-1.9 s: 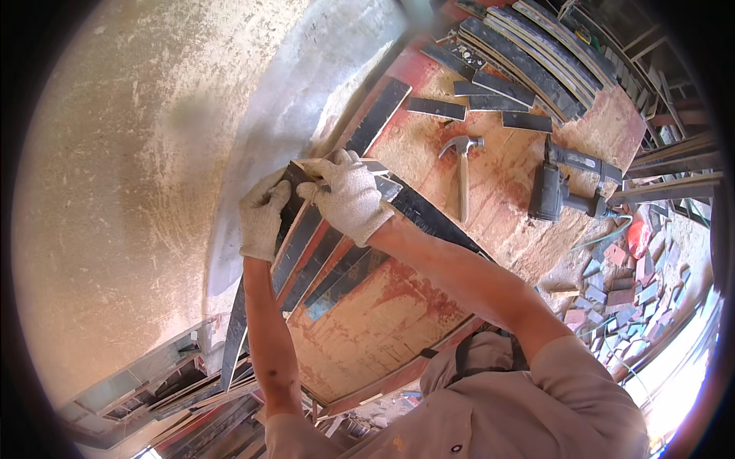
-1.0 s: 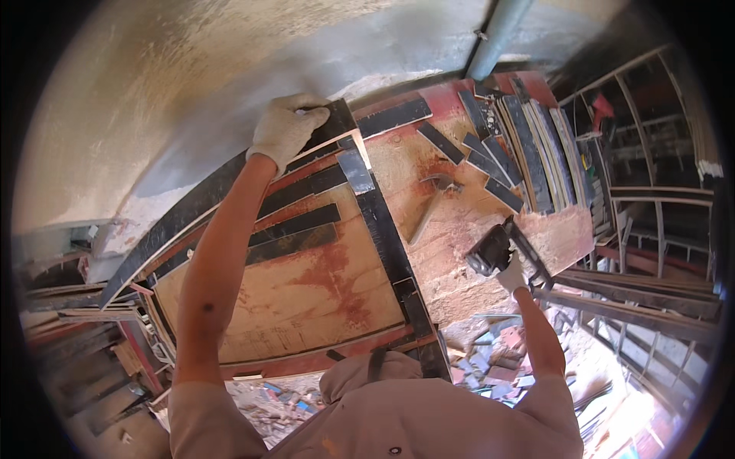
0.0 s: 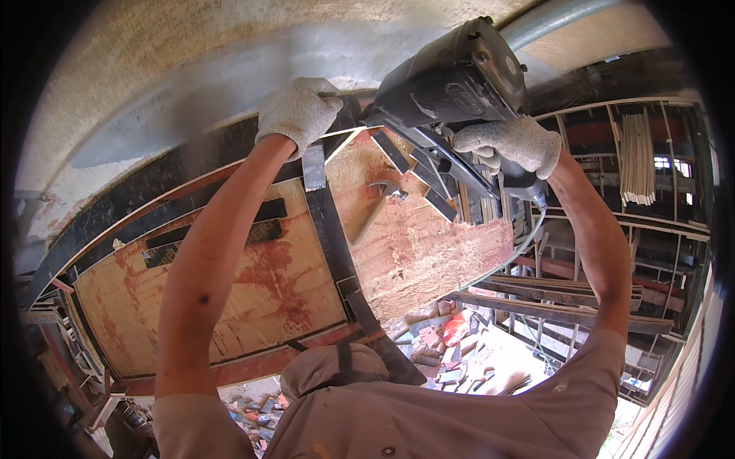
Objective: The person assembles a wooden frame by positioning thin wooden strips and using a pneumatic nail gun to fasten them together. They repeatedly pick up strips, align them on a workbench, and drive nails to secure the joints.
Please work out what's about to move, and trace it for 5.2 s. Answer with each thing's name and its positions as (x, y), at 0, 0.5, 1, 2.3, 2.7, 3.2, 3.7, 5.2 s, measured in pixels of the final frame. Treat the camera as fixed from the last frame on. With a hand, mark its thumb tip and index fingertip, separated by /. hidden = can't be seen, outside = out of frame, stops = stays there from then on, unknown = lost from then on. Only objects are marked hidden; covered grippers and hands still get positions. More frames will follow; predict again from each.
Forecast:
black pneumatic nail gun: (459, 109) (464, 97) (465, 93) (466, 128) (491, 114) (506, 113) (547, 131) (450, 78)
long black plywood strip: (155, 180) (153, 186) (171, 198) (165, 147) (170, 158) (134, 177) (119, 171) (140, 181)
left hand: (337, 103)/(332, 99) (335, 104)/(330, 98) (329, 106)/(329, 101) (94, 183)/(99, 183) (89, 191)/(80, 203) (325, 101)/(329, 95) (306, 98)/(311, 89) (327, 93)/(316, 101)
right hand: (458, 140)/(464, 150) (467, 128)/(483, 141) (460, 126)/(462, 132) (464, 134)/(458, 132) (455, 139)/(460, 151) (448, 136)/(448, 142) (456, 136)/(451, 145) (452, 114)/(455, 113)

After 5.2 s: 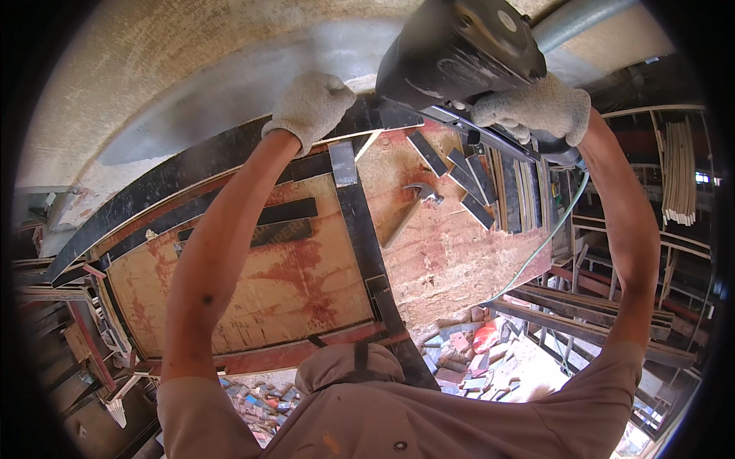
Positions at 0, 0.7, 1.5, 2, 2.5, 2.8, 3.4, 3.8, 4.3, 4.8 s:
black pneumatic nail gun: (471, 80) (472, 107) (463, 115) (460, 110) (530, 181) (510, 305) (416, 355) (344, 347) (216, 380) (159, 417)
long black plywood strip: (172, 178) (168, 177) (178, 174) (181, 169) (177, 169) (141, 157) stops
left hand: (349, 96)/(339, 104) (337, 104)/(339, 100) (340, 100)/(340, 96) (342, 98)/(342, 95) (345, 95)/(357, 91) (311, 125)/(309, 108) (203, 392)/(199, 390) (117, 395)/(117, 387) (113, 388)/(115, 387) (63, 280)/(53, 257)
right hand: (480, 120)/(484, 119) (457, 117)/(457, 125) (447, 106)/(452, 119) (446, 101)/(442, 117) (517, 196)/(512, 207) (499, 310)/(497, 312) (382, 353)/(386, 354) (347, 376)/(353, 370) (221, 395)/(224, 398) (157, 416)/(159, 418)

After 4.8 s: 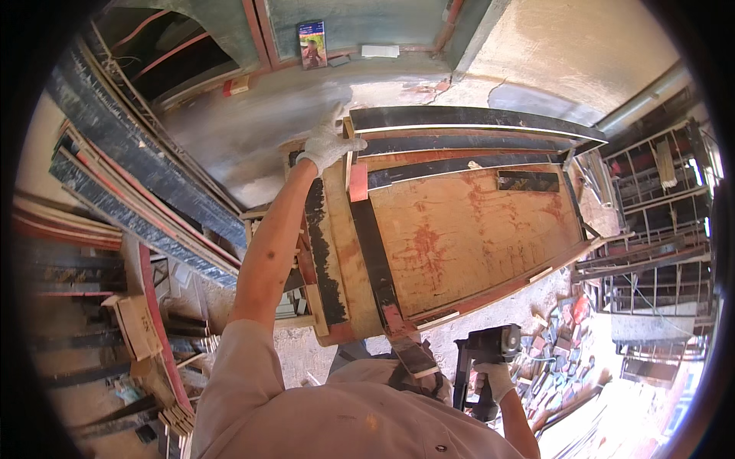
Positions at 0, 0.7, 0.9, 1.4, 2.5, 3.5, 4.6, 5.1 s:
black pneumatic nail gun: (487, 361) (488, 199) (448, 131) (406, 99) (414, 98) (435, 100) (424, 104) (423, 124)
left hand: (363, 141)/(339, 105) (372, 147)/(361, 118) (373, 146)/(360, 116) (373, 147)/(359, 118) (380, 144)/(364, 129) (370, 145)/(368, 122) (310, 255)/(290, 261) (297, 258)/(299, 258)
right hand: (477, 368)/(481, 369) (486, 220)/(486, 234) (447, 152)/(446, 159) (403, 118)/(403, 121) (411, 109)/(414, 116) (426, 126)/(432, 139) (432, 115)/(440, 111) (418, 145)/(419, 152)

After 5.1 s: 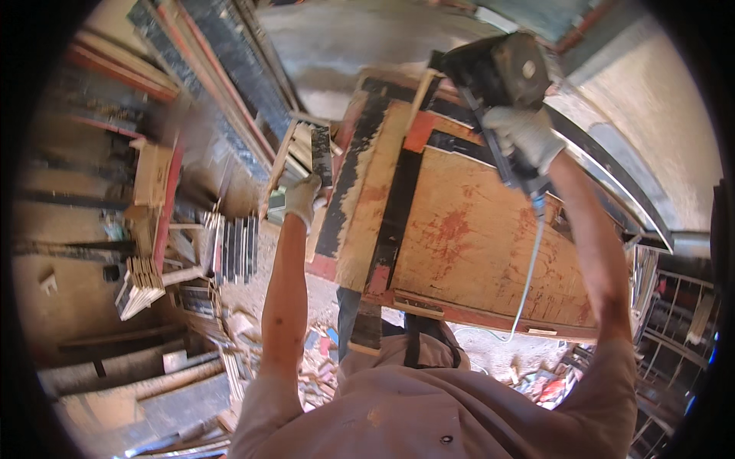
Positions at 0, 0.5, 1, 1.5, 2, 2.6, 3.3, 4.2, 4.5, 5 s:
black pneumatic nail gun: (503, 98) (492, 170) (464, 142) (460, 141) (446, 138) (471, 154) (515, 78) (537, 97) (533, 307) (465, 418)
short worn black plywood piece: (322, 156) (445, 117) (433, 102) (455, 86) (447, 85) (441, 102) stops
left hand: (318, 177)/(320, 179) (421, 143)/(419, 146) (398, 114)/(395, 115) (440, 95)/(401, 61) (432, 93)/(397, 58) (426, 78)/(386, 70) (422, 69)/(432, 90) (400, 82)/(411, 96) (434, 190)/(431, 194) (543, 229)/(555, 211)
right hand: (488, 117)/(486, 125) (487, 179)/(486, 184) (466, 152)/(456, 148) (460, 150)/(447, 139) (450, 141)/(445, 136) (477, 161)/(465, 152) (500, 93)/(510, 101) (522, 123)/(526, 128) (523, 316)/(527, 307) (461, 415)/(458, 417)

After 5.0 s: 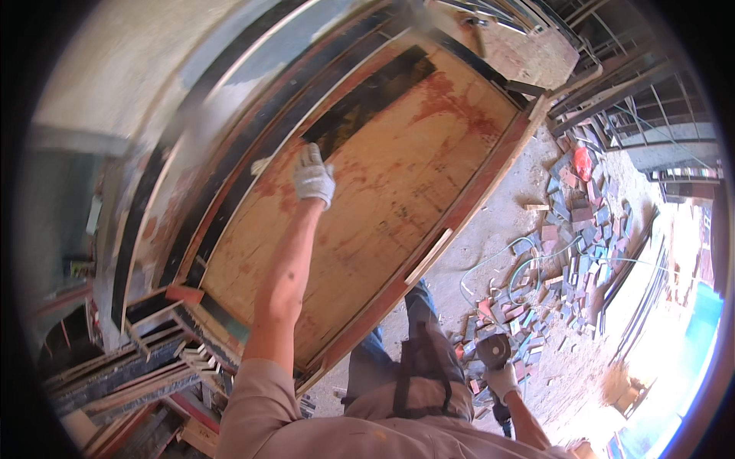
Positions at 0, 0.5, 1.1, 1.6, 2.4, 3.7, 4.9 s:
black pneumatic nail gun: (495, 365) (487, 359) (448, 348) (441, 350) (413, 318) stops
black plywood strip with orange lettering: (373, 106) (383, 157) (213, 451) (210, 439) (179, 412) (174, 426) (163, 426)
left hand: (330, 165)/(311, 143) (332, 226)/(320, 225) (235, 389)/(243, 388) (231, 384)/(240, 383) (210, 360)/(197, 345) (189, 375)/(176, 363) (195, 382)/(182, 369)
right hand: (485, 370)/(487, 370) (477, 369)/(477, 368) (447, 360)/(447, 363) (438, 372)/(442, 368) (417, 346)/(429, 339) stops

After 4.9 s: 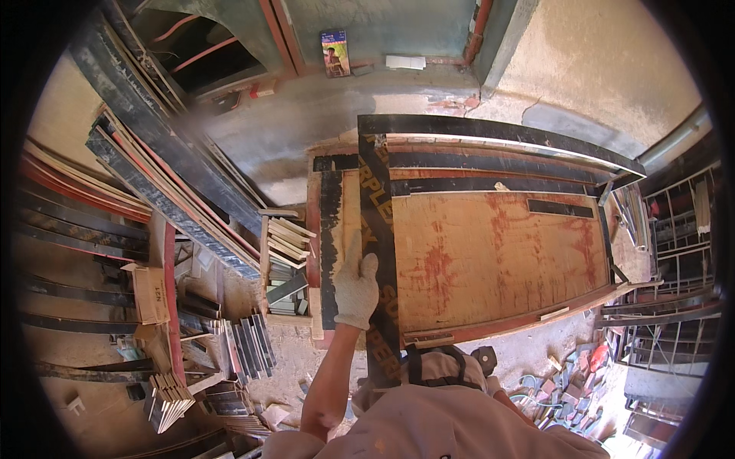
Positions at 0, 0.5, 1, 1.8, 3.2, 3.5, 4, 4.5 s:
black pneumatic nail gun: (483, 361) (483, 360) (493, 363) (474, 167) (433, 127) stops
left hand: (372, 256)/(356, 234) (369, 256)/(354, 231) (370, 258)/(359, 235) (371, 258)/(359, 234) (370, 165)/(359, 143) (370, 165)/(360, 139) (371, 165)/(361, 140) (372, 165)/(361, 146)
right hand: (470, 382)/(478, 385) (471, 379)/(478, 382) (483, 383)/(484, 385) (468, 194)/(474, 197) (435, 157)/(440, 156) stops

